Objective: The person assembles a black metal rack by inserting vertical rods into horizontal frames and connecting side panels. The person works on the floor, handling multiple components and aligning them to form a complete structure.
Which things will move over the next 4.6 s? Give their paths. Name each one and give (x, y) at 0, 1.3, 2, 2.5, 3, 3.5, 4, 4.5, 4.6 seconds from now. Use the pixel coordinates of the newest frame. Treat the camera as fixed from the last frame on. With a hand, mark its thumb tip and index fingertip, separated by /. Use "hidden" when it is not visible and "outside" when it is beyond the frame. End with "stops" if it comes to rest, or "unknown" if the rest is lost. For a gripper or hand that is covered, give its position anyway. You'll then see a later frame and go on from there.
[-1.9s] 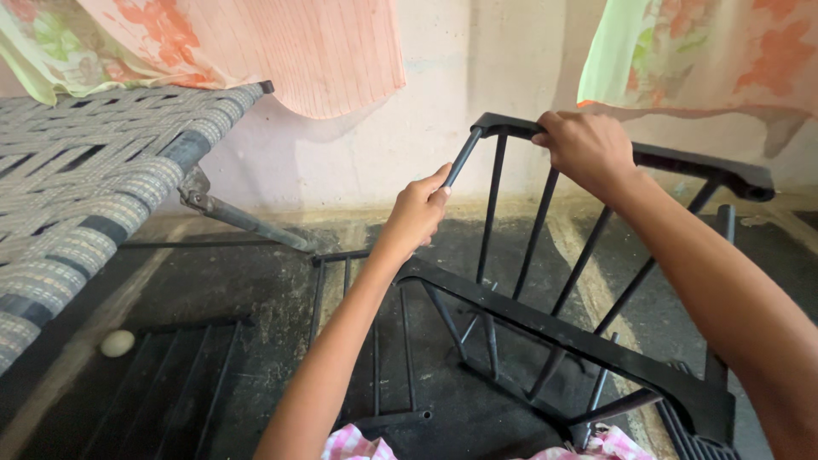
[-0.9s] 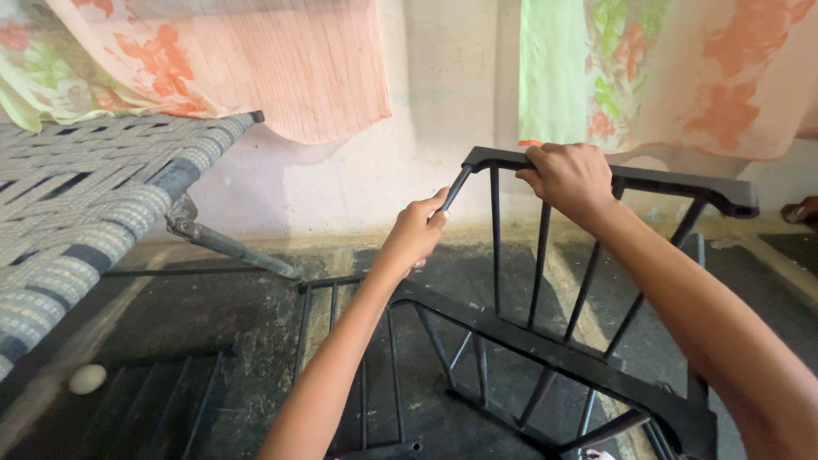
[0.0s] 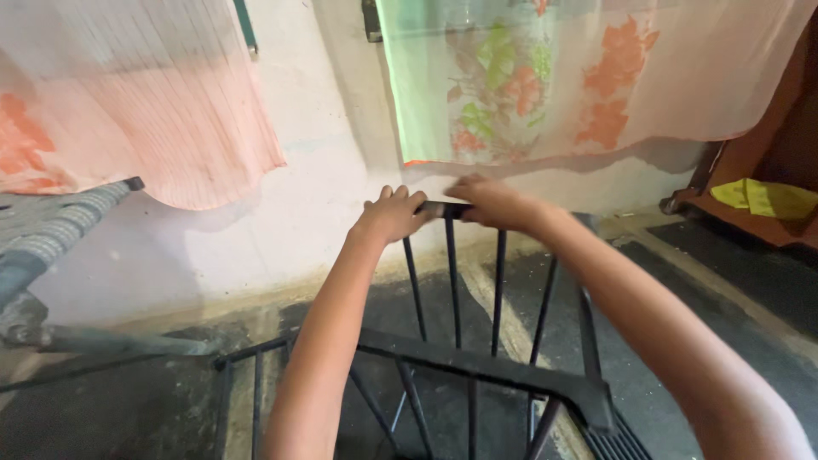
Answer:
black two-tier metal rack: (467, 339) (465, 319) (465, 318) (463, 323) (473, 320) (459, 338) (452, 335) (459, 328) (459, 328)
left hand: (437, 212)/(421, 197) (501, 205)/(509, 198) (508, 210)/(506, 206) (494, 215)/(502, 214) (540, 227)/(525, 218) (645, 323)/(623, 336) (636, 314)/(616, 318) (508, 273)/(482, 280) (386, 251)/(364, 242)
right hand: (462, 214)/(449, 197) (579, 229)/(558, 220) (583, 233)/(563, 227) (582, 231)/(576, 229) (582, 206)/(558, 209) (564, 206)/(548, 209) (557, 209)/(547, 209) (512, 185)/(506, 186) (440, 187)/(436, 178)

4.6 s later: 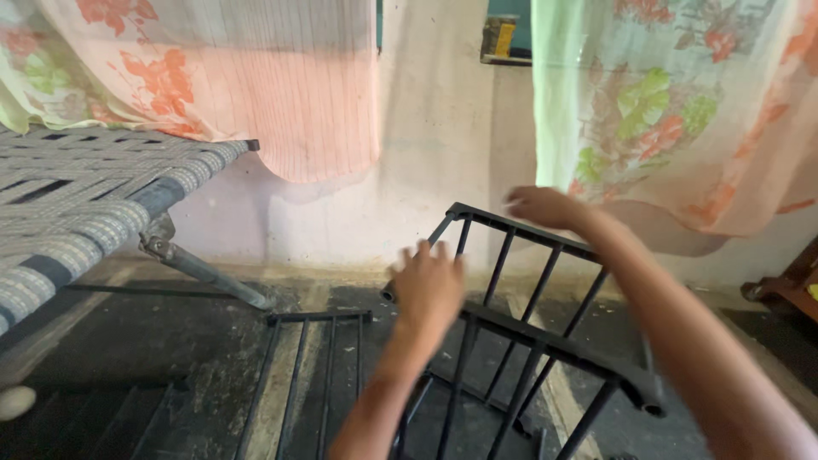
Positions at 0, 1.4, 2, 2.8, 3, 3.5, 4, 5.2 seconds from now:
black two-tier metal rack: (518, 339) (485, 363) (418, 380) (449, 388) (455, 364) (492, 352) (461, 345) (448, 355)
left hand: (463, 255)/(443, 243) (403, 261)/(401, 261) (286, 291)/(290, 286) (315, 344)/(320, 343) (340, 310)/(337, 308) (429, 293)/(437, 287) (418, 445)/(429, 434) (427, 448)/(429, 435)
right hand: (515, 214)/(513, 205) (490, 235)/(494, 224) outside/(610, 450) outside/(640, 446) outside/(616, 449) outside/(501, 444) (459, 448)/(456, 421) (448, 434)/(432, 415)

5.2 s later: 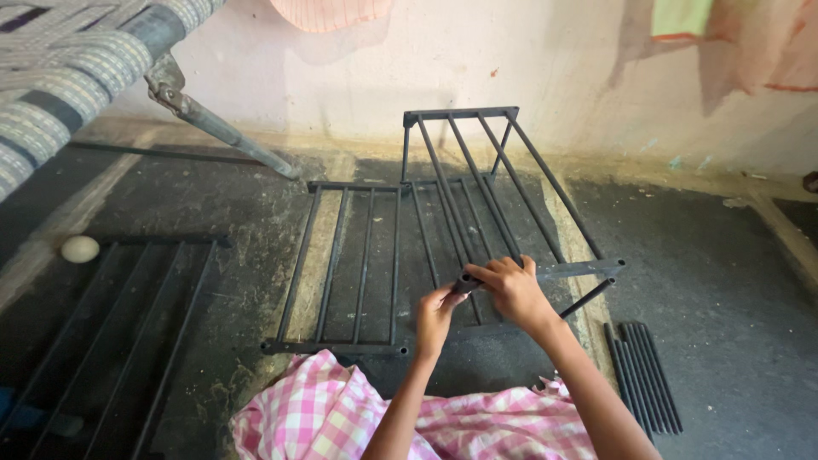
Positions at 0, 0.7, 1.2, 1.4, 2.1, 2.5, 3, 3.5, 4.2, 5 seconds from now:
black two-tier metal rack: (492, 211) (492, 216) (490, 213) (505, 215) (508, 215) (511, 217) (503, 217) (507, 219) (498, 217) (498, 217)
left hand: (462, 296)/(463, 287) (455, 287)/(459, 280) (434, 271)/(440, 263) (421, 240)/(430, 236) (548, 314)/(544, 308) (551, 313)/(542, 318) (550, 316)/(544, 319) (550, 315)/(544, 316) (547, 311)/(541, 313) (547, 313)/(530, 319)
right hand: (484, 285)/(470, 268) (495, 287)/(478, 264) (596, 282)/(599, 249) (589, 299)/(582, 272) (553, 303)/(548, 304) (554, 295)/(550, 301) (549, 297)/(550, 301) (552, 300)/(555, 301) (545, 299)/(547, 298) (568, 232)/(626, 182)

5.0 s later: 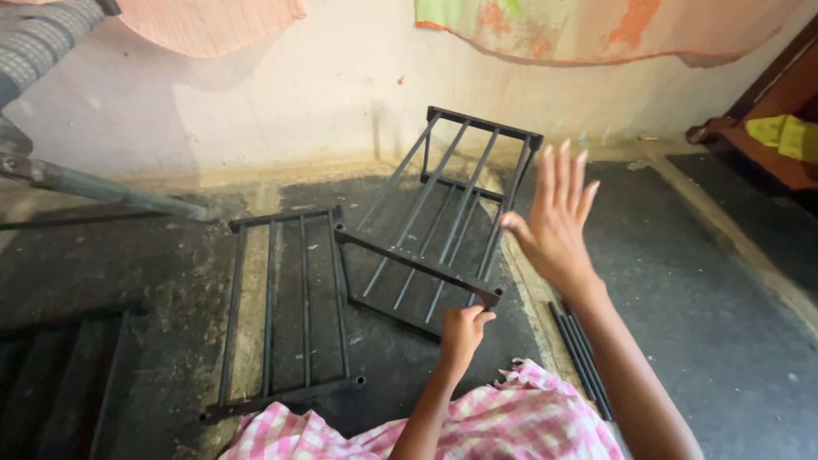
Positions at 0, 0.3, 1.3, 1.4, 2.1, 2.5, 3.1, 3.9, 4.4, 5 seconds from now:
black two-tier metal rack: (437, 220) (442, 219) (459, 218) (448, 215) (435, 225) (422, 231) (427, 226) stops
left hand: (494, 311)/(480, 320) (492, 316)/(487, 316) (383, 202)/(369, 207) (381, 209)/(369, 228) (390, 254)/(380, 274) (327, 263)/(334, 277) (241, 377)/(230, 382) (523, 359)/(523, 360) (575, 358)/(567, 366) (585, 361)/(566, 363)
right hand: (497, 232)/(541, 175) (436, 274)/(457, 222) (443, 277)/(431, 241) (444, 272)/(438, 233) (503, 242)/(500, 226) (506, 258)/(500, 240) (328, 381)/(349, 371) (579, 356)/(577, 352) (585, 379)/(596, 373) (585, 381)/(597, 369)

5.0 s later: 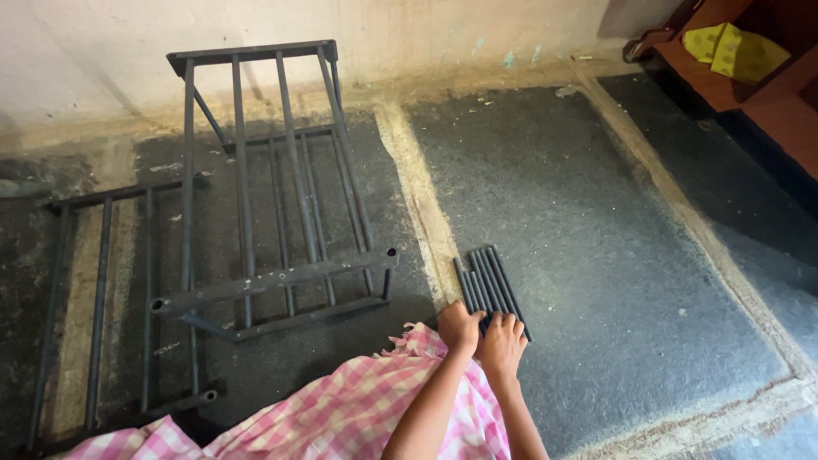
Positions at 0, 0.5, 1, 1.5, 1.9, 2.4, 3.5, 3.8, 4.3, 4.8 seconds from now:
bunch of short black rods: hidden hidden (474, 285) (255, 231) (185, 230) outside (10, 160) outside (431, 204) (426, 207)
short black rod: hidden hidden hidden (79, 258) (118, 253) (129, 258) (127, 242) (114, 257) (85, 264) (85, 264)
left hand: (485, 312)/(467, 314) (493, 317)/(471, 318) (461, 294)/(463, 279) (111, 265)/(107, 255) (134, 263)/(135, 256) (129, 275)/(132, 265) (136, 264)/(137, 249) (123, 291)/(104, 273) (408, 219)/(396, 187) (403, 208)/(398, 203)
right hand: (484, 331)/(496, 317) (481, 334)/(490, 332) (453, 316)/(460, 310) (218, 272)/(236, 275) (141, 260)/(161, 250) (61, 194)/(12, 165) (68, 176)/(30, 144) outside/(23, 54) (409, 216)/(409, 210) (401, 212)/(401, 211)

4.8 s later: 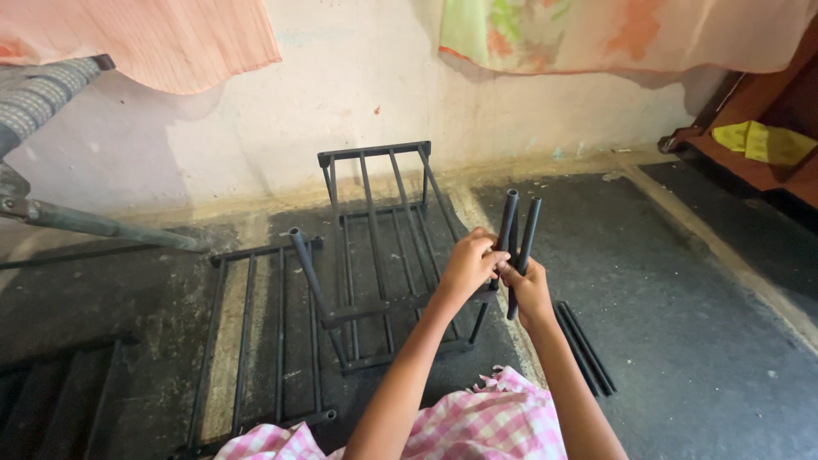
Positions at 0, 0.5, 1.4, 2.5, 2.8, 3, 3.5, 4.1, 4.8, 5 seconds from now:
black two-tier metal rack: (390, 253) (390, 253) (390, 253) (425, 235) (422, 227) (391, 258) stops
bunch of short black rods: (520, 258) (507, 263) (465, 181) (489, 232) (424, 244) (384, 254) (538, 239) (588, 251) (596, 265) (606, 250)
short black rod: (311, 273) (311, 273) (311, 273) (298, 161) (290, 149) (264, 153) (281, 147) stops
short black rod: (504, 238) (485, 265) (505, 250) (369, 256) (330, 250) (238, 259) (247, 259) stops
short black rod: hidden hidden hidden hidden hidden hidden (520, 232) (573, 227) (562, 220) (570, 219)
left hand: (507, 255)/(502, 252) (493, 273)/(489, 271) (508, 268)/(504, 265) (324, 271)/(328, 262) (340, 266)/(339, 263) (263, 278)/(264, 276) (489, 255)/(466, 215) (578, 233)/(573, 228) (566, 227)/(562, 220) (569, 225)/(569, 219)
right hand: (499, 262)/(498, 261) (490, 279)/(489, 269) (478, 195)/(482, 184) (482, 247)/(482, 221) (425, 259)/(425, 239) (375, 277)/(372, 264) (522, 238)/(519, 233) (564, 248)/(562, 242) (569, 258)/(563, 252) (578, 243)/(572, 238)

